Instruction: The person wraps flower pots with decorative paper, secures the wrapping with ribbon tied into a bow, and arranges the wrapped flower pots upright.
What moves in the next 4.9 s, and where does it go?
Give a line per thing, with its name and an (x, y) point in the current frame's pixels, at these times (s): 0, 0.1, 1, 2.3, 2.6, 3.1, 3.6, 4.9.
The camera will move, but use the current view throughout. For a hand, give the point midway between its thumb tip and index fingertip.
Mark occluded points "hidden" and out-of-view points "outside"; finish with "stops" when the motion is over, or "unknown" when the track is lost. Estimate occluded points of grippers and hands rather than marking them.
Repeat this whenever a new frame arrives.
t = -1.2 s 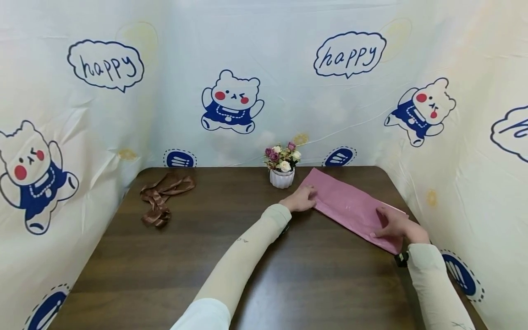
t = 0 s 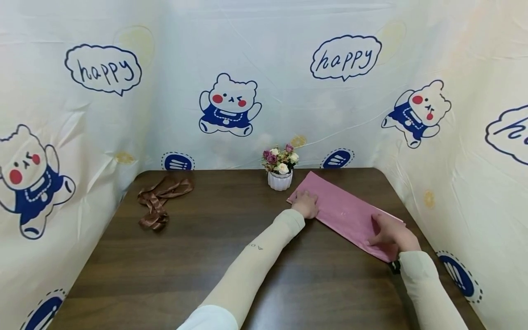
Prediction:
pink wrapping paper: (344, 214) (344, 214) (334, 225) (303, 243) (295, 243) (289, 242) stops
left hand: (311, 203) (311, 205) (302, 210) (278, 220) (279, 217) (275, 214) stops
right hand: (361, 233) (361, 236) (345, 259) (308, 284) (296, 285) (290, 289) (288, 280) (307, 236)

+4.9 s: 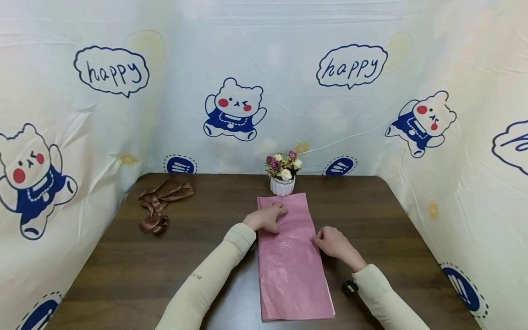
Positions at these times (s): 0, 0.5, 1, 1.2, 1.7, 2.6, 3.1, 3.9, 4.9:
pink wrapping paper: (290, 248) (291, 248) (291, 249) (290, 249) (290, 250) (282, 253) (271, 255) (272, 253) (277, 253)
left hand: (276, 221) (276, 220) (278, 218) (280, 218) (286, 219) (259, 221) (231, 225) (203, 241) (238, 256)
right hand: (309, 242) (306, 239) (304, 237) (299, 232) (295, 215) (274, 238) (285, 259) (298, 257) (303, 255)

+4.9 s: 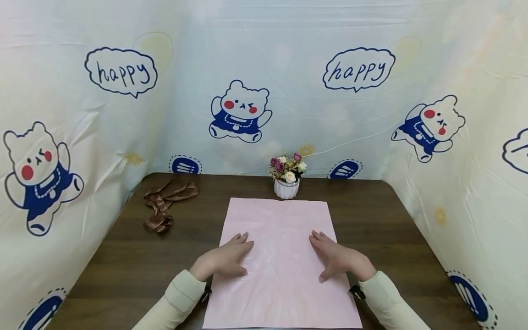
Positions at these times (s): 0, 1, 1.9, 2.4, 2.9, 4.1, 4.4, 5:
left hand: (241, 258) (242, 258) (244, 259) (243, 258) (249, 236) (277, 183) stops

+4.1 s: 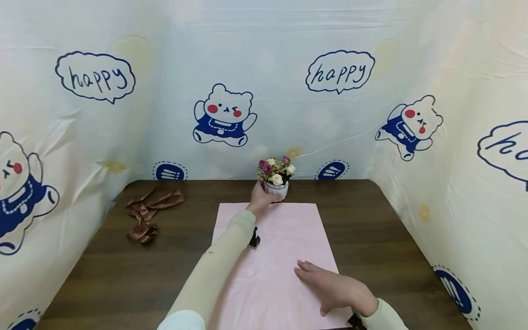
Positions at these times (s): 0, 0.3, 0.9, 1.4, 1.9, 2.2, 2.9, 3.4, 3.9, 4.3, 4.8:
pink wrapping paper: (273, 260) (274, 259) (271, 255) (270, 249) (270, 241) (269, 240) (265, 237) (265, 237) (265, 237) (265, 237) (267, 233)
white pot with flowers: (276, 182) (276, 182) (273, 178) (273, 178) (274, 184) (274, 188) (276, 191) (280, 195) (281, 197) (283, 201) (292, 209)
left hand: (265, 186) (268, 186) (265, 183) (266, 184) (264, 191) (263, 194) (261, 197) (261, 200) (263, 202) (266, 210) (272, 219)
right hand: (302, 294) (300, 294) (299, 289) (297, 279) (294, 271) (293, 270) (291, 267) (289, 265) (291, 267) stops

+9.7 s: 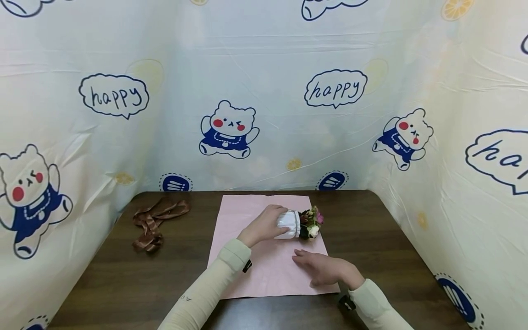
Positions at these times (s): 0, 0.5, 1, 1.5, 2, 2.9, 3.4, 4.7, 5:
left hand: (281, 220) (281, 219) (280, 217) (259, 208) (220, 212) (203, 224) (206, 228) (239, 216) (250, 211)

